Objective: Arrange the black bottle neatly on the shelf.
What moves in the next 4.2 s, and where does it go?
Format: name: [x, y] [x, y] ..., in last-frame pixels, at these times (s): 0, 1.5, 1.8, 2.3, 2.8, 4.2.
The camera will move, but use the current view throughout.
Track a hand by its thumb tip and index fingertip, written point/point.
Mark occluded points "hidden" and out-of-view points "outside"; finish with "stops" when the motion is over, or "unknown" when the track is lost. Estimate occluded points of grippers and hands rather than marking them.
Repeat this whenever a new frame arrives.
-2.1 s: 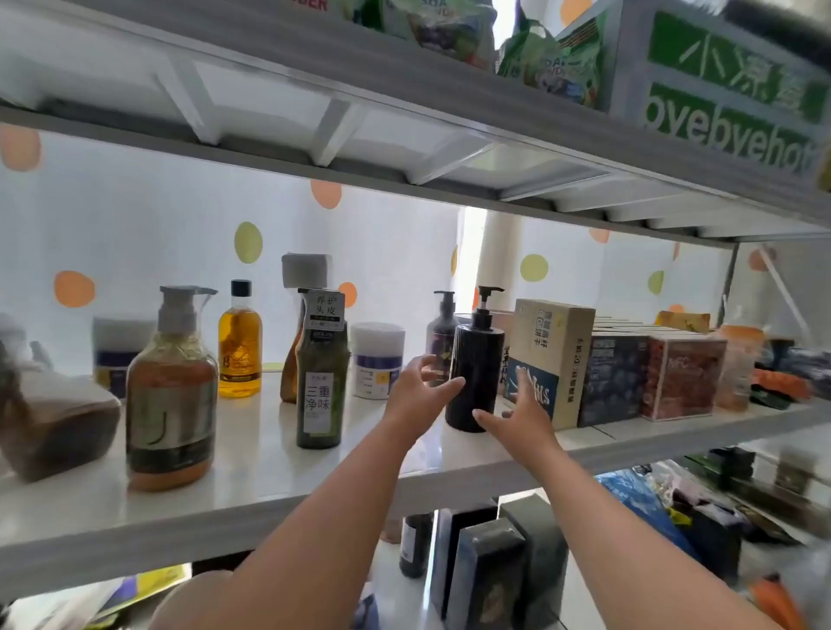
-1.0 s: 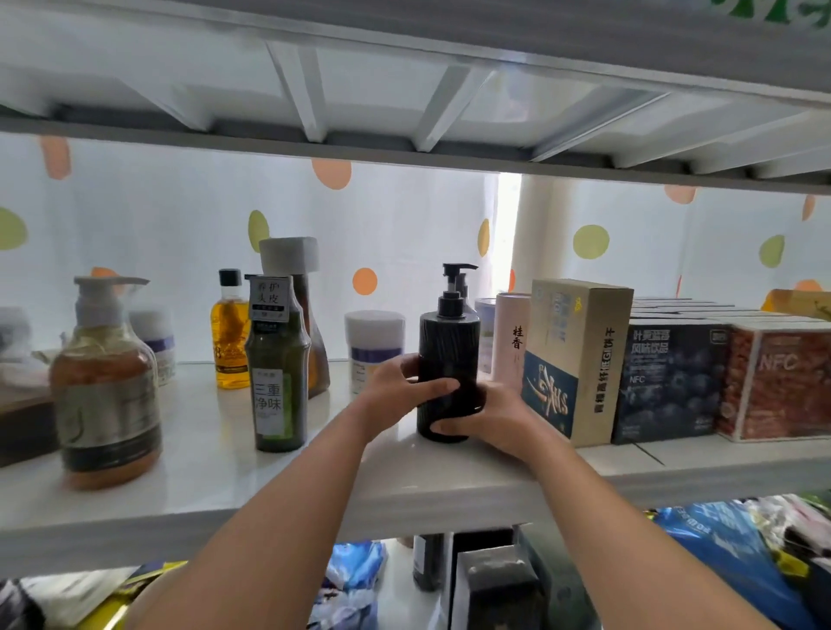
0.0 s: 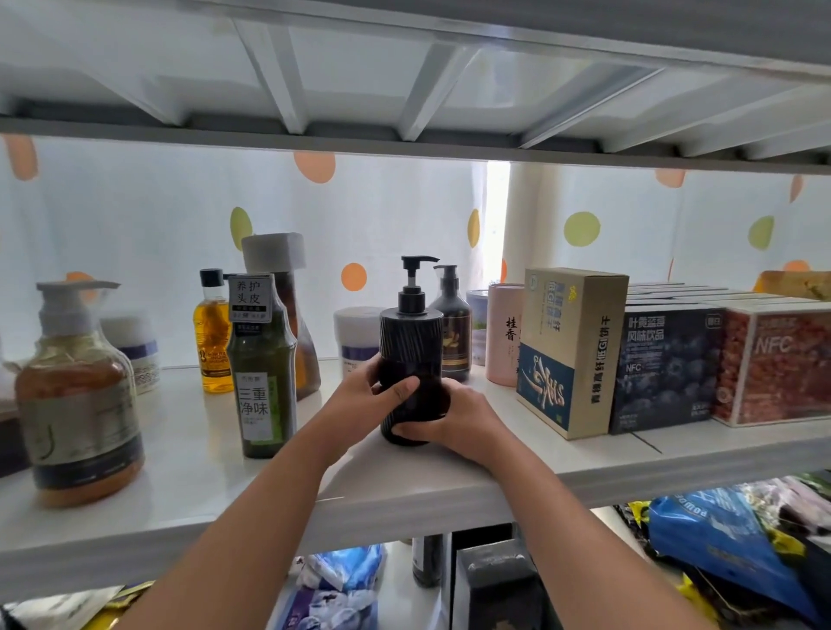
dark pump bottle with brown label: [451, 334] [451, 334] [451, 334] [454, 328] [457, 330] [497, 357]
left hand: [416, 374]/[417, 354] [521, 351]/[523, 333] [479, 325]/[465, 335] [455, 340]/[456, 338] [450, 342]/[436, 342] [484, 388]/[510, 394]
right hand: [396, 429]/[406, 391] [503, 334]/[481, 336] [488, 338]/[483, 342] [468, 336]/[449, 330] [471, 342]/[450, 342] [478, 396]/[502, 362]

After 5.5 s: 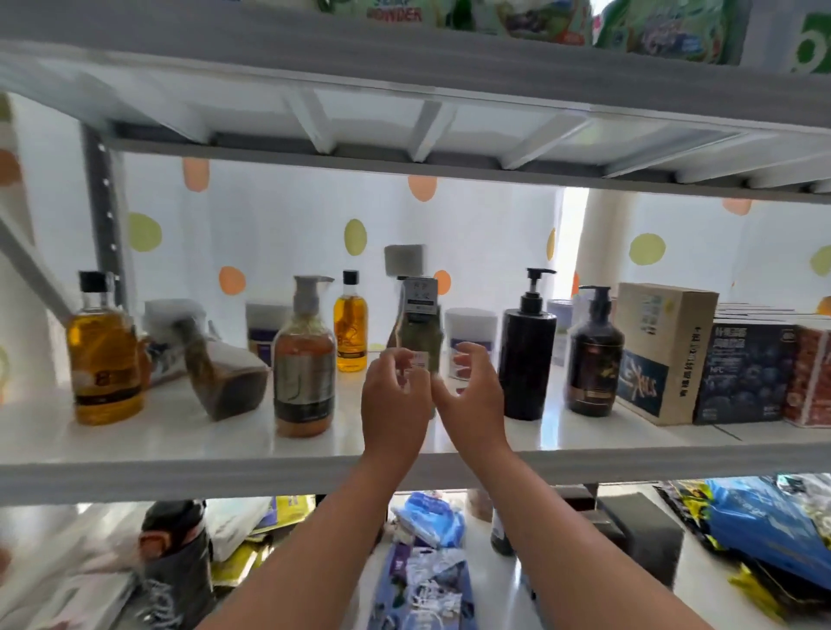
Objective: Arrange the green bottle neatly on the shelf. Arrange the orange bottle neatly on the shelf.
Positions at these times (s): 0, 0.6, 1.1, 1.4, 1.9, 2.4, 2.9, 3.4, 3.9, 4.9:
green pump bottle with tag: [418, 348] [422, 358] [418, 360] [419, 360] [420, 359] [425, 360] [456, 360] [457, 360] [451, 358] [451, 358]
left hand: [415, 366]/[414, 350] [422, 376]/[406, 347] [418, 384]/[402, 363] [419, 385]/[405, 364] [422, 385]/[406, 363] [422, 394]/[408, 370] [452, 391]/[437, 367] [452, 389]/[436, 365] [394, 379]/[392, 365] [320, 389]/[285, 326]
right hand: [428, 373]/[452, 344] [412, 378]/[433, 352] [418, 397]/[424, 370] [420, 398]/[425, 372] [420, 397]/[423, 370] [427, 400]/[433, 374] [457, 402]/[455, 378] [456, 401]/[458, 377] [419, 378]/[451, 359] [298, 415]/[316, 378]

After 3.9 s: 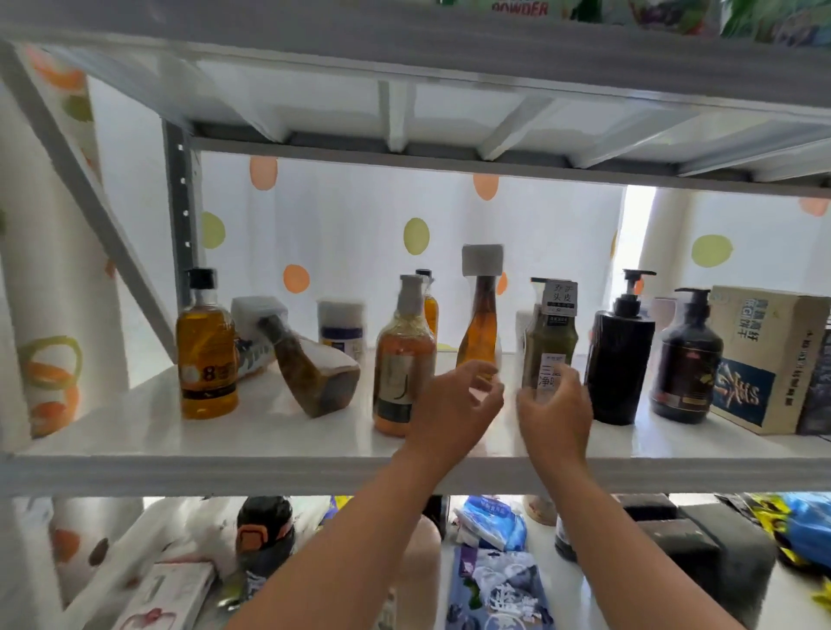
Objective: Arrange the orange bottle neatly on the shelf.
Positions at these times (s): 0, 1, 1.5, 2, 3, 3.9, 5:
orange pump bottle with silver label: [404, 370] [406, 359] [410, 357] [412, 358] [417, 359] [417, 359] [432, 355]
left hand: [506, 380]/[497, 366] [422, 388]/[383, 325] [423, 393]/[390, 344] [423, 394]/[390, 346] [426, 394]/[393, 347] [421, 393]/[392, 346] [431, 388]/[409, 346]
right hand: [522, 380]/[553, 361] [398, 414]/[409, 377] [393, 412]/[413, 376] [395, 413]/[415, 376] [397, 413]/[420, 375] [395, 414]/[420, 373] [413, 402]/[433, 371]

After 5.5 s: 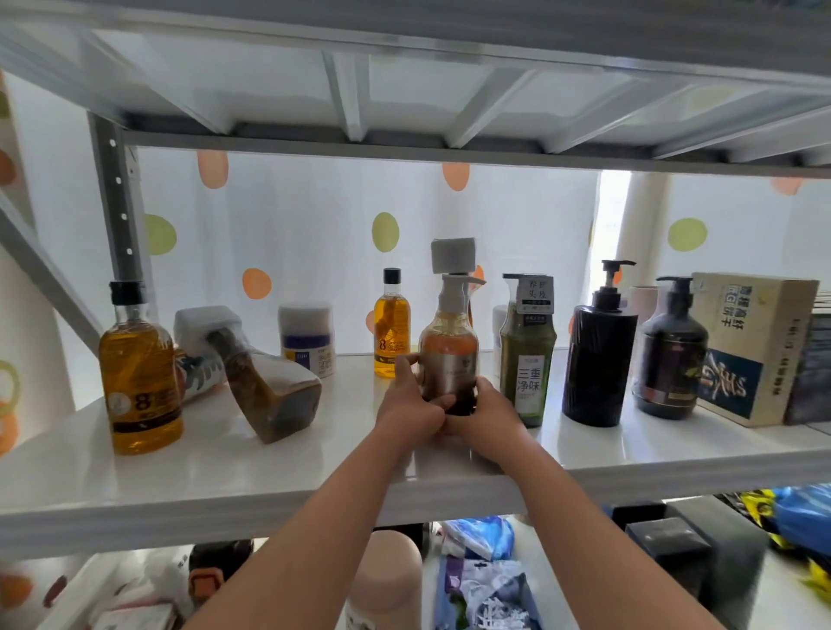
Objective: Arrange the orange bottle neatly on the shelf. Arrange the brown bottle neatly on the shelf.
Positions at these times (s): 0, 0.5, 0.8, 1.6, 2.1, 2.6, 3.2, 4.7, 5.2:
brown bottle with foam-wrapped top: [257, 382] [257, 382] [257, 382] [257, 382] [257, 382] [257, 382] [257, 382] [353, 355] [368, 353]
left hand: [449, 400]/[422, 354] [454, 393]/[420, 347] [404, 381]/[384, 357] [257, 343]/[217, 353] [253, 335]/[211, 330] [349, 301]/[353, 317] [339, 297]/[346, 305] [346, 368]/[343, 341] [355, 400]/[351, 345]
right hand: [429, 419]/[449, 384] [429, 417]/[449, 382] [418, 410]/[470, 382] [276, 342]/[304, 326] [285, 345]/[290, 355] [360, 316]/[398, 307] [324, 317]/[337, 316] [344, 378]/[360, 332] [366, 385]/[379, 336]

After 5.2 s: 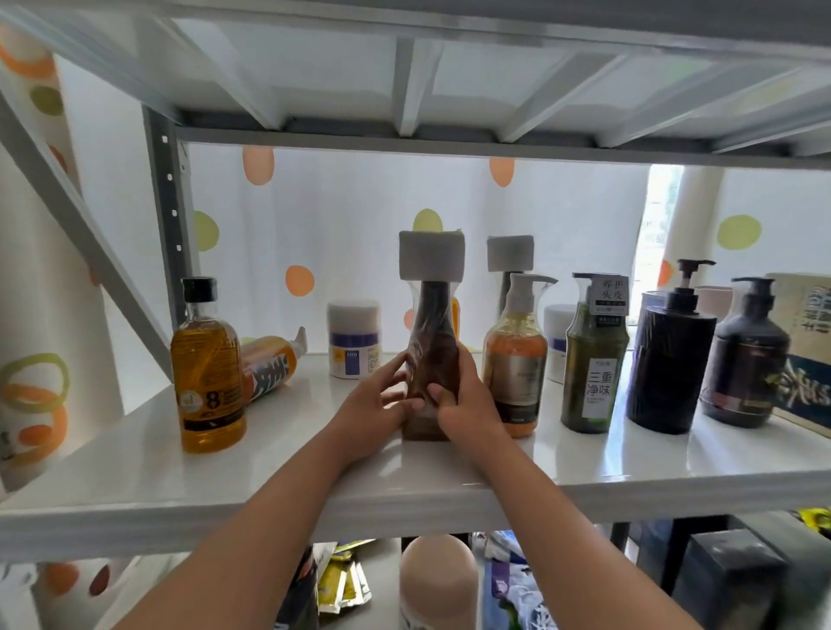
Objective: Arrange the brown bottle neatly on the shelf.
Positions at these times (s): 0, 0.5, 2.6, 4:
brown bottle with foam-wrapped top: [503, 312] [503, 312] [532, 320] [504, 186]
left hand: [421, 402]/[413, 346] [421, 369]/[404, 366] [518, 232]/[518, 242] [496, 175]/[497, 183]
right hand: [431, 387]/[442, 337] [439, 375]/[454, 341] [523, 264]/[535, 239] [495, 158]/[487, 78]

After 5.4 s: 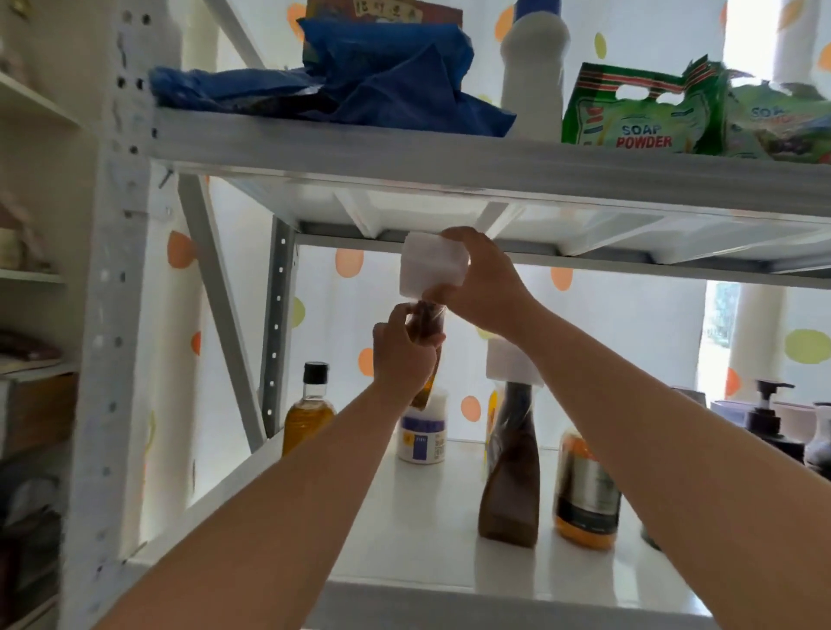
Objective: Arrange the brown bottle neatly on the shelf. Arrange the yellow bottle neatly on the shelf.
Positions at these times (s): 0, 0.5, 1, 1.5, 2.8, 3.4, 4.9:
brown bottle with foam-wrapped top: [513, 457] [513, 457] [513, 457] [514, 441] [513, 442] [492, 450] [492, 450]
brown bottle with foam-wrapped top: [426, 335] [419, 424] [419, 440] [432, 436] [446, 443] [433, 445] [433, 445]
yellow bottle with black cap: [309, 425] [309, 425] [309, 425] [309, 425] [309, 425] [307, 451] [268, 445]
left hand: [444, 330]/[419, 311] [440, 398]/[423, 385] [439, 436]/[416, 416] [459, 457]/[407, 430] [444, 451]/[420, 425] [266, 434]/[284, 428] [233, 442]/[258, 432]
right hand: [428, 291]/[441, 230] [418, 355]/[441, 295] [427, 389]/[451, 339] [472, 457]/[533, 417] [475, 476]/[519, 429] [282, 470]/[335, 431] [252, 486]/[281, 453]

